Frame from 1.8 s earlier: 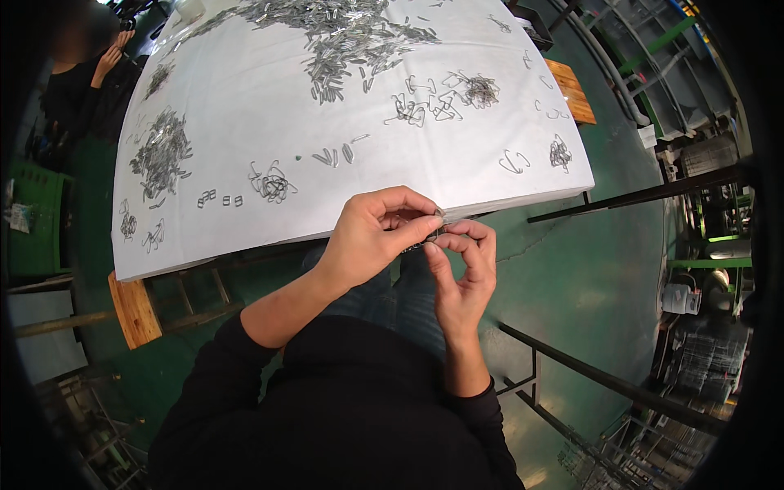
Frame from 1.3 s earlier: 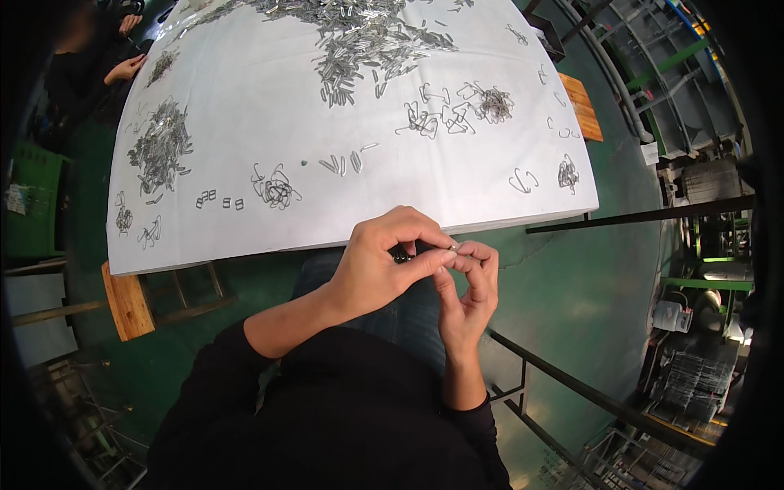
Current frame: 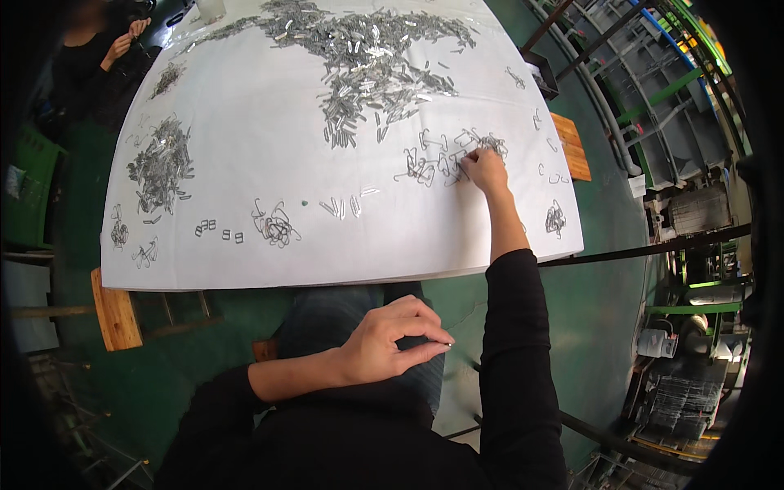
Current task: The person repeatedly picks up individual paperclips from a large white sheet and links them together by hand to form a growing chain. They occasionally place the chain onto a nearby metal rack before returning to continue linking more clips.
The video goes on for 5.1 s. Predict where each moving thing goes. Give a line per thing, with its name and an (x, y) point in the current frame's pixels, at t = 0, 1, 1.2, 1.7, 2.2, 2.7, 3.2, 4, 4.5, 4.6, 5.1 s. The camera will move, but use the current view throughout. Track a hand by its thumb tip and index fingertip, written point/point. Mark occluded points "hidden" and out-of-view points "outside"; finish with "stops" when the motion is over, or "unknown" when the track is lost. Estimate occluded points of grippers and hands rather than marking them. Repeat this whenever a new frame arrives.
long chain of metal clips and hooks: (448, 345) (450, 308) (408, 318) (428, 320) (432, 325) (429, 321) (421, 309) (462, 323) (414, 305) (416, 307) (449, 314)
bent wire hook: hidden (470, 245) (467, 313) (474, 322) (469, 324) hidden hidden hidden hidden hidden hidden
bent wire hook: hidden hidden hidden hidden hidden hidden hidden (442, 146) (473, 306) (470, 303) (508, 312)
left hand: (437, 349)/(447, 340) (441, 314)/(448, 307) (440, 316)/(449, 305) (406, 263)/(412, 242) (360, 191)/(363, 186) (452, 284)/(455, 275) (453, 315)/(465, 308) (457, 328)/(470, 320) (441, 303)/(449, 295) (443, 305)/(450, 297) (352, 197)/(354, 189)
right hand: (462, 162)/(466, 160) (476, 238)/(472, 235) (475, 312)/(476, 303) (465, 326)/(474, 323) (461, 330)/(470, 326) (449, 322)/(458, 316) (461, 314)/(469, 304) (439, 160)/(441, 154) (473, 313)/(476, 309) (471, 307)/(474, 304) (489, 320)/(500, 316)

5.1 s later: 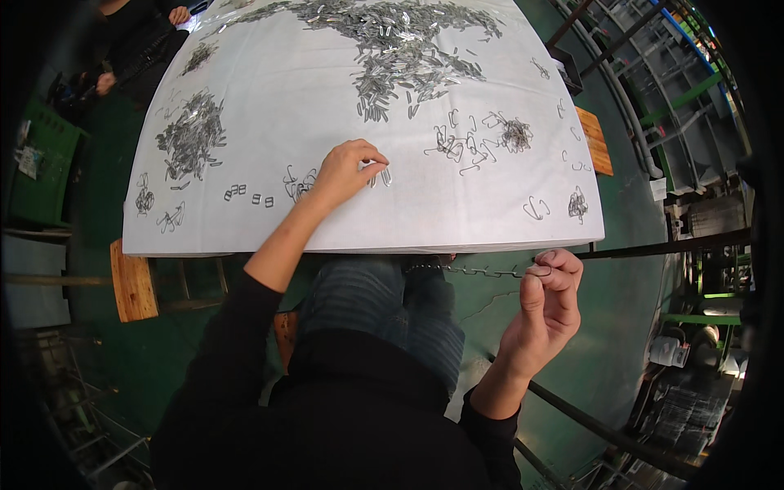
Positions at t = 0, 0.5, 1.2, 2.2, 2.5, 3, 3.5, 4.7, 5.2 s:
long chain of metal clips and hooks: (478, 272) (479, 289) (418, 276) (421, 312) (428, 289) (431, 267) (514, 239) (588, 479) outside
bent wire hook: (535, 272) (547, 285) hidden hidden hidden hidden hidden hidden hidden
left hand: (382, 168)/(385, 161) (375, 184)/(375, 178) (499, 284)/(506, 268) (477, 302)/(495, 291) (481, 299)/(495, 283) (516, 271)/(524, 258) (545, 278)/(563, 247) (470, 222)/(506, 222) (466, 206)/(499, 207)
right hand: (517, 279)/(527, 275) (527, 291)/(539, 287) (477, 303)/(493, 300) (489, 183)/(491, 176) (462, 168)/(462, 168) (562, 232)/(562, 227) (569, 282)/(576, 277) unknown

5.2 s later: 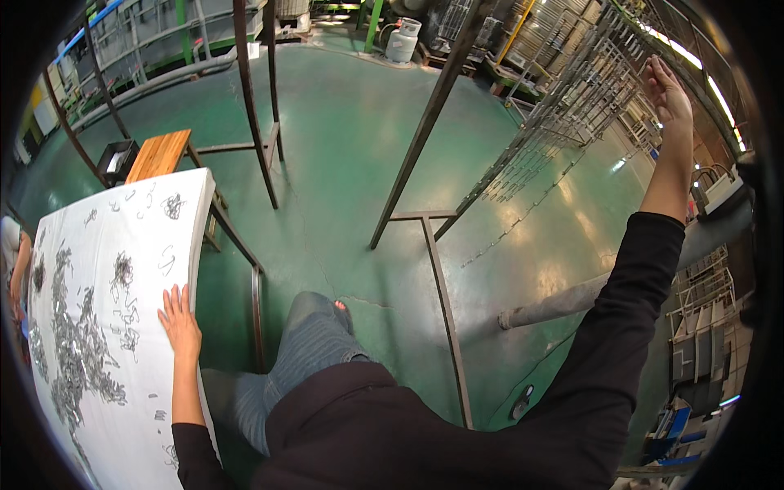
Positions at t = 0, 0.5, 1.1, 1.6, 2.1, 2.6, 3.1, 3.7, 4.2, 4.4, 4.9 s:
long chain of metal clips and hooks: (551, 190) (586, 167) (580, 112) (556, 167) (556, 167) (556, 167) (556, 167) hidden hidden hidden hidden
short chain of metal clips and hooks: hidden hidden hidden hidden hidden hidden (504, 230) (481, 230) (381, 271) (308, 297) (108, 360)
left hand: (186, 316)/(182, 286) (184, 325)/(178, 296) (185, 330)/(176, 302) (180, 332)/(172, 300) unknown
right hand: (653, 59)/(648, 54) (672, 64)/(672, 63) (656, 35)/(661, 39) (666, 74)/(667, 79) (501, 230)/(512, 219) (507, 210)/(513, 209) (510, 223)/(513, 224) (495, 217)/(496, 214) (304, 181)/(303, 181) (204, 216)/(203, 212) (104, 349)/(101, 341)

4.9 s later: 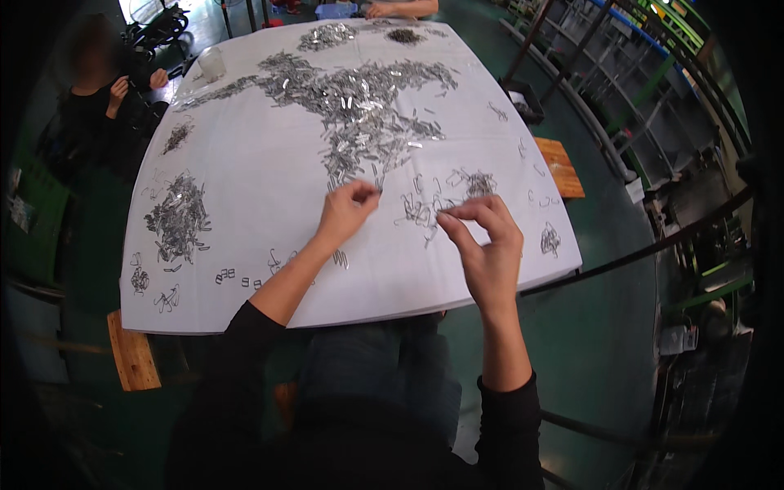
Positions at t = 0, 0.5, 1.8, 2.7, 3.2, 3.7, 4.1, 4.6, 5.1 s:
short chain of metal clips and hooks: (432, 225) (422, 208) (382, 186) (422, 222) (398, 220) (385, 218) (378, 182) (337, 204) (368, 203)
bent wire hook: hidden hidden (415, 184) (462, 184) (427, 196) (401, 193) (380, 176) hidden hidden
bent wire hook: hidden hidden hidden hidden hidden hidden hidden (381, 166) (398, 159)
left hand: (377, 201)/(376, 197) (423, 184)/(422, 181) (377, 194)/(379, 185) (347, 245)/(345, 225) (357, 257)/(354, 243) (401, 171)/(397, 156) (382, 159)/(380, 141) (343, 174)/(341, 155) (374, 180)/(369, 147)
right hand: (445, 220)/(454, 216) (424, 205)/(432, 203) (409, 191)/(414, 195) (443, 200)/(456, 198) (412, 207)/(427, 206) (390, 204)/(406, 205) (401, 229)/(407, 225) (382, 178)/(386, 173) (397, 163)/(401, 158)

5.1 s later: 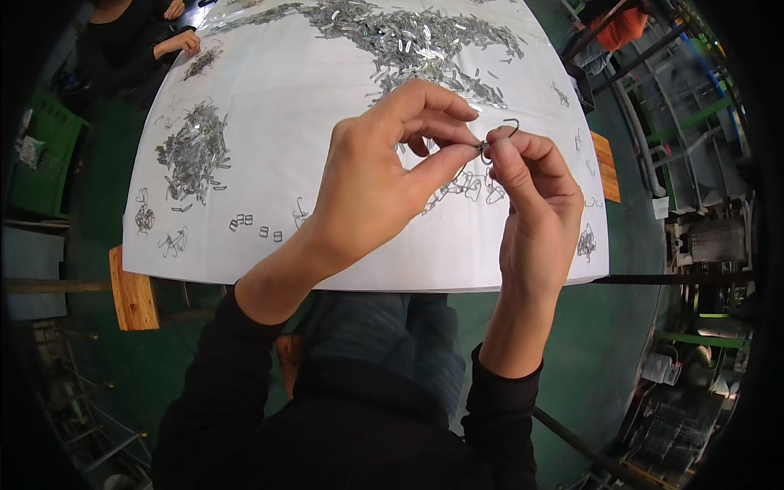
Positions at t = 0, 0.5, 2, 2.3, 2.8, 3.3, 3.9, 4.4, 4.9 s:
short chain of metal clips and hooks: (451, 181) (471, 194) (464, 140) (441, 142) (504, 115) (496, 205) (521, 344) (463, 346) (457, 318)
bent wire hook: (500, 138) (545, 139) hidden hidden hidden hidden hidden hidden hidden
bent wire hook: hidden hidden hidden hidden (533, 104) (583, 154) (585, 345) (472, 345) hidden
flat oval metal clip: hidden hidden (385, 201) (385, 201) hidden hidden (373, 205) (483, 316) (478, 320)
left hand: (460, 153)/(465, 113) (386, 199)/(384, 176) (488, 84)/(498, 61) (459, 92)/(471, 70) (485, 124)/(493, 81) (493, 157)/(502, 98) (376, 218)/(376, 205) (481, 326)/(483, 314) (470, 332)/(477, 324)
right hand: (500, 144)/(502, 138) (540, 152)/(536, 142) (459, 170)/(462, 168) (457, 161)/(461, 157) (543, 116)/(532, 103) (597, 165)/(600, 145) (568, 356)/(576, 341) (464, 354)/(475, 350) (484, 272)/(489, 261)

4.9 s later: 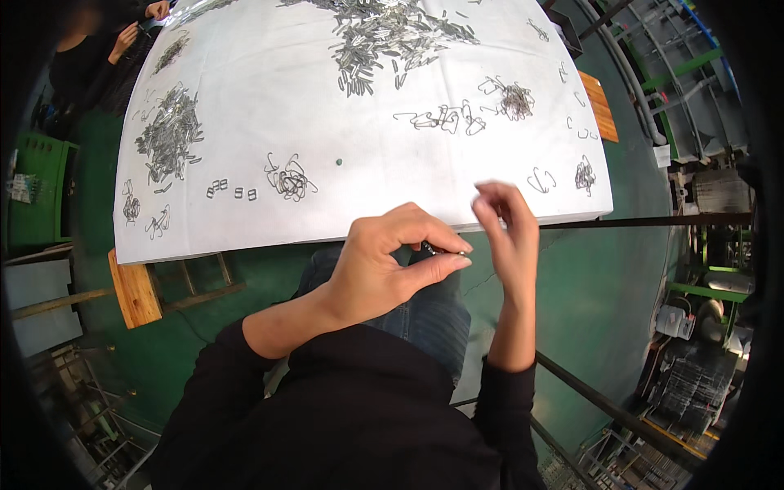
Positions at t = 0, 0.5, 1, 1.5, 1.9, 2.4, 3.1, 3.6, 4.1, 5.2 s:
short chain of metal clips and hooks: (435, 249) (451, 271) (441, 256) (435, 264) (476, 263) (491, 259) (456, 266) (451, 279) (452, 271) (463, 265)
left hand: (454, 265)/(459, 253) (447, 276)/(451, 265) (443, 261)/(453, 248) (451, 256)/(462, 225) (425, 82)/(432, 60) (413, 118)/(428, 98) (430, 112)/(431, 110) (432, 122)/(434, 115) (417, 134)/(427, 121) (457, 270)/(467, 263)
right hand: (467, 202)/(472, 190) (402, 122)/(406, 119) (483, 254)/(488, 247) (478, 266)/(487, 263) (501, 288)/(511, 287) (518, 279)/(525, 283) (473, 283)/(484, 280) (455, 286)/(466, 283) (454, 279)/(463, 275) (481, 190)/(484, 186)

